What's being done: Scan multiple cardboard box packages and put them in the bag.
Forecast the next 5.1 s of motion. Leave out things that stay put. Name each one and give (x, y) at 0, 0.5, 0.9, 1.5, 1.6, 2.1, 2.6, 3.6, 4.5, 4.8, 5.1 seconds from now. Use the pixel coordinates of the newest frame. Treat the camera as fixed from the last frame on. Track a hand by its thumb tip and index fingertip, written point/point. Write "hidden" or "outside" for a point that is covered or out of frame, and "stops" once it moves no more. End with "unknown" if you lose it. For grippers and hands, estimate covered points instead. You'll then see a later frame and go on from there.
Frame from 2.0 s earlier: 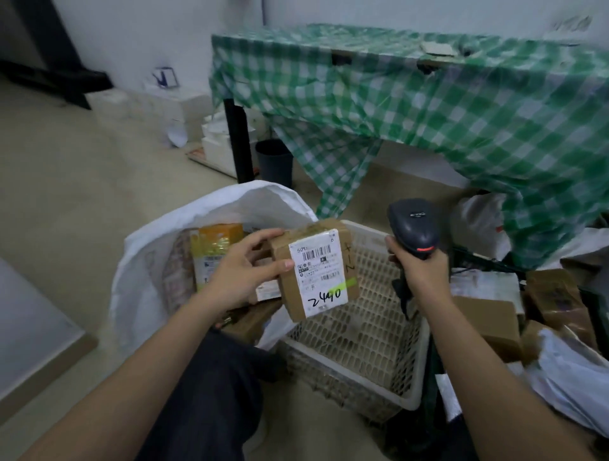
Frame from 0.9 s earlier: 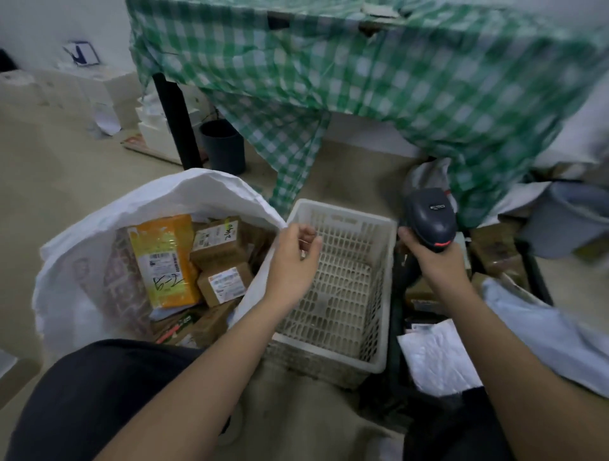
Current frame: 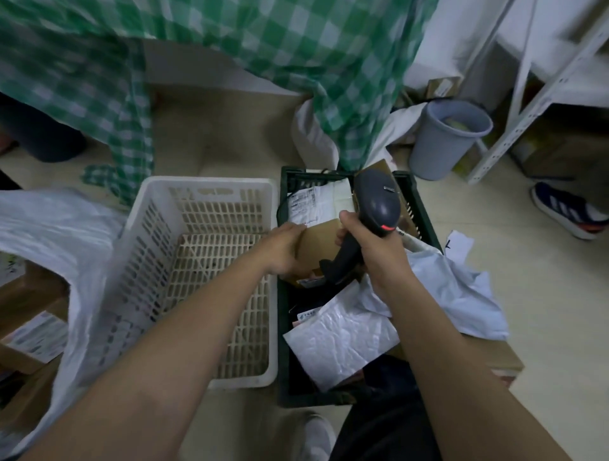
black barcode scanner: (375, 207) (305, 188) (230, 216) (227, 212) (242, 202) (274, 197) (248, 211) (244, 223) (96, 249) (78, 261) (87, 225)
cardboard box with yellow tape and blue dot: (319, 249) (221, 217) (143, 273) (166, 268) (171, 255) (189, 232) (187, 284) (169, 201) outside outside outside
left hand: (317, 277)/(307, 242) (214, 220)/(202, 220) (113, 271)/(141, 269) (164, 252)/(167, 247) (166, 247)/(171, 244) (158, 226)/(156, 238) (176, 294)/(145, 252) (169, 220)/(123, 185) outside outside outside
right hand: (341, 215)/(347, 220) (279, 211)/(290, 204) (196, 245)/(210, 229) (199, 243)/(215, 226) (214, 225)/(228, 216) (240, 218)/(254, 207) (229, 243)/(238, 226) (243, 252)/(256, 266) (84, 293)/(127, 291) (69, 299)/(87, 294) (72, 251)/(82, 257)

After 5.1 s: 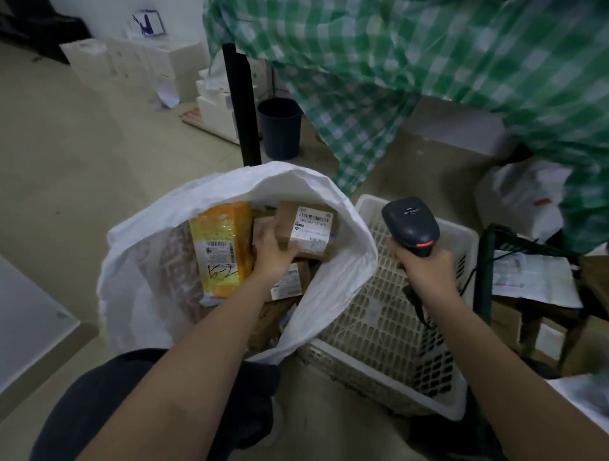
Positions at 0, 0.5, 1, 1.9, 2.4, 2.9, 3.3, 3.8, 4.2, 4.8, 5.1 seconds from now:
black barcode scanner: (411, 228) (427, 244) (406, 257) (371, 230) (382, 161) (390, 96) (400, 122) outside (413, 75) (398, 142) (445, 149)
cardboard box with yellow tape and blue dot: (305, 230) (306, 253) (261, 279) (261, 241) stops
large white woven sack: (236, 261) (236, 261) (236, 261) (236, 258) (229, 233) (216, 232) (219, 246) (250, 205) (280, 225) (279, 250) (277, 246)
left hand: (301, 241)/(276, 219) (306, 253)/(301, 236) (288, 293)/(264, 259) (314, 339)/(303, 320) (240, 240)/(247, 243) (301, 258)/(286, 263) (224, 169)/(211, 130) outside (217, 48)/(217, 56) (245, 106)/(236, 62) (300, 126)/(307, 101)
right hand: (389, 241)/(398, 248) (405, 259)/(414, 260) (381, 275)/(394, 269) (352, 249)/(363, 246) (364, 188)/(374, 176) (374, 129)/(384, 121) (373, 152)/(388, 139) (386, 11)/outside (394, 102)/(409, 95) (388, 174)/(402, 166) (428, 182)/(437, 173)

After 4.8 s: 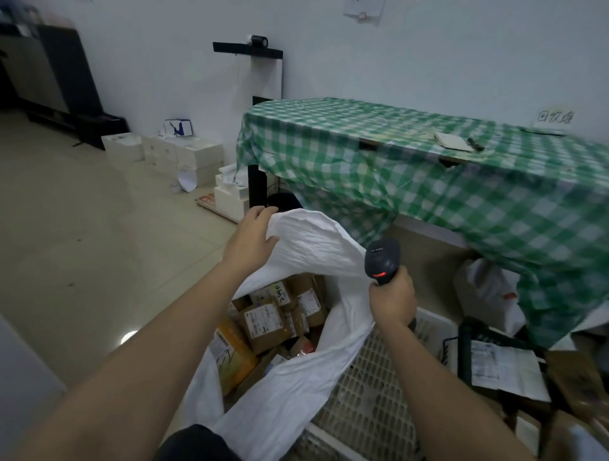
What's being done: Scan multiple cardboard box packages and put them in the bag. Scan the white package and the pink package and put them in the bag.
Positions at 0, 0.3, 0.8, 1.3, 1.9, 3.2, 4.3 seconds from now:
black barcode scanner: (383, 261) (414, 274) (553, 390) (573, 423) (572, 391) (502, 346) (465, 379)
large white woven sack: (281, 333) (280, 331) (267, 318) stops
white padded package: outside outside outside outside outside (447, 376) (390, 334)
left hand: (276, 235)/(273, 207) (316, 255)/(321, 239) (471, 372)/(467, 362) outside (484, 441)/(488, 448) (411, 356)/(412, 349) (374, 337)/(370, 330)
right hand: (376, 284)/(386, 279) (404, 296)/(410, 290) (549, 419)/(556, 408) (577, 458)/(591, 458) (562, 414)/(571, 414) (461, 359)/(470, 356) (458, 404)/(465, 412)

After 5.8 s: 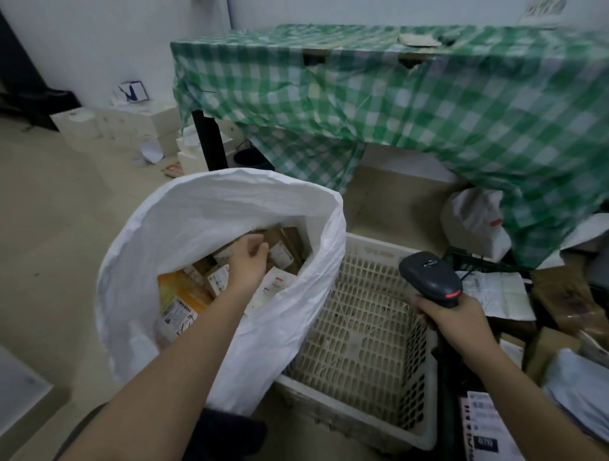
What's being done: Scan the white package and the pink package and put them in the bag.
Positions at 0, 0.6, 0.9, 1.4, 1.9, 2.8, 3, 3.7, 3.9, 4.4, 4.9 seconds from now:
black barcode scanner: (432, 280) outside outside outside (571, 294) (450, 313) (467, 326) (463, 325) (466, 324) (464, 326) (466, 307)
pink and black package: (490, 428) (490, 428) (499, 441) (510, 437) (409, 350) (393, 330) (397, 326) (404, 315) (404, 314) (403, 315) (397, 330)
left hand: (263, 242)/(261, 235) (482, 371)/(467, 356) (507, 427)/(477, 374) (518, 424)/(492, 373) (399, 326)/(369, 296) (375, 307)/(362, 284) (377, 306)/(368, 285) (381, 301)/(378, 284) (381, 300)/(379, 283) (382, 302)/(379, 286) (378, 311)/(370, 286)
right hand: (414, 299)/(420, 308) (579, 337)/(592, 342) (591, 339)/(596, 339) (596, 329)/(608, 332) (525, 305)/(539, 312) (429, 331)/(437, 317) (447, 344)/(455, 327) (479, 332)/(466, 354) (481, 331)/(467, 349) (485, 337)/(474, 361) (480, 319)/(463, 337)

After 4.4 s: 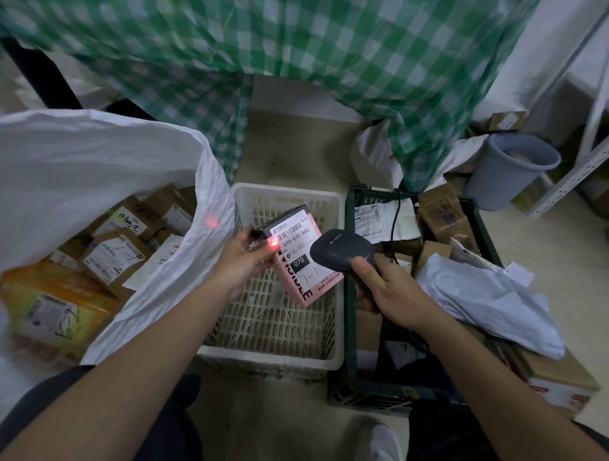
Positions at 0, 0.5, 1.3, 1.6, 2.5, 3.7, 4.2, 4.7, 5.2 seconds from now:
black barcode scanner: (343, 253) (341, 234) (272, 222) (289, 215) (491, 229) (372, 205) (342, 204) (367, 207) (381, 236)
pink and black package: (301, 256) (290, 271) (103, 235) (168, 231) (165, 236) stops
gray plastic mailer marked 231: (491, 302) (491, 302) (491, 302) (491, 302) (491, 302) (322, 251) (304, 257) (321, 257) (305, 241)
left hand: (277, 246)/(273, 231) (266, 256)/(258, 232) (51, 224)/(36, 226) (136, 200)/(117, 197) (390, 280)/(382, 274) (312, 226)/(298, 237) (264, 254)/(251, 224) (281, 242)/(274, 247) (254, 232)/(256, 236)
right hand: (356, 258)/(356, 283) (351, 243)/(345, 263) (271, 226)/(281, 250) (288, 220)/(290, 235) (492, 239)/(467, 250) (342, 248)/(360, 235) (318, 242)/(330, 232) (339, 238)/(348, 229) (353, 263)/(369, 254)

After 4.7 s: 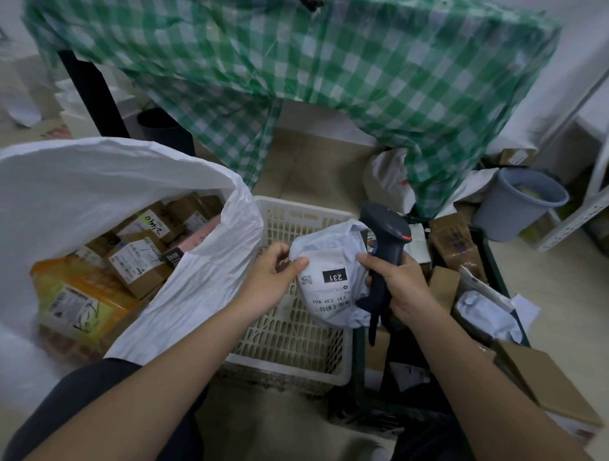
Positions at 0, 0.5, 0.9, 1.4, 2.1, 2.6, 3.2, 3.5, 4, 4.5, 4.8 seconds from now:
black barcode scanner: (386, 231) (397, 259) (419, 234) (354, 240) (367, 234) (374, 234) (363, 279) (361, 280) (360, 266) (298, 227) (305, 222)
gray plastic mailer marked 231: (333, 274) (319, 257) (331, 280) (317, 331) (314, 300) (297, 284) (302, 266) (298, 261) (299, 273) (189, 286) (164, 223)
left hand: (304, 257)/(298, 260) (278, 245)/(280, 248) (285, 281)/(274, 306) (323, 294)/(316, 302) (284, 259)/(295, 264) (271, 259)/(273, 269) (279, 258)/(288, 255) (277, 254)/(281, 252) (269, 260)/(274, 262) (126, 277)/(132, 288) (106, 212)/(129, 225)
right hand: (358, 257)/(367, 250) (370, 282)/(385, 275) (381, 268)/(398, 256) (338, 290)/(346, 268) (341, 266)/(355, 258) (354, 254)/(361, 254) (364, 298)/(364, 304) (365, 299)/(368, 311) (357, 287)/(361, 296) (288, 242)/(292, 259) (295, 234)/(298, 249)

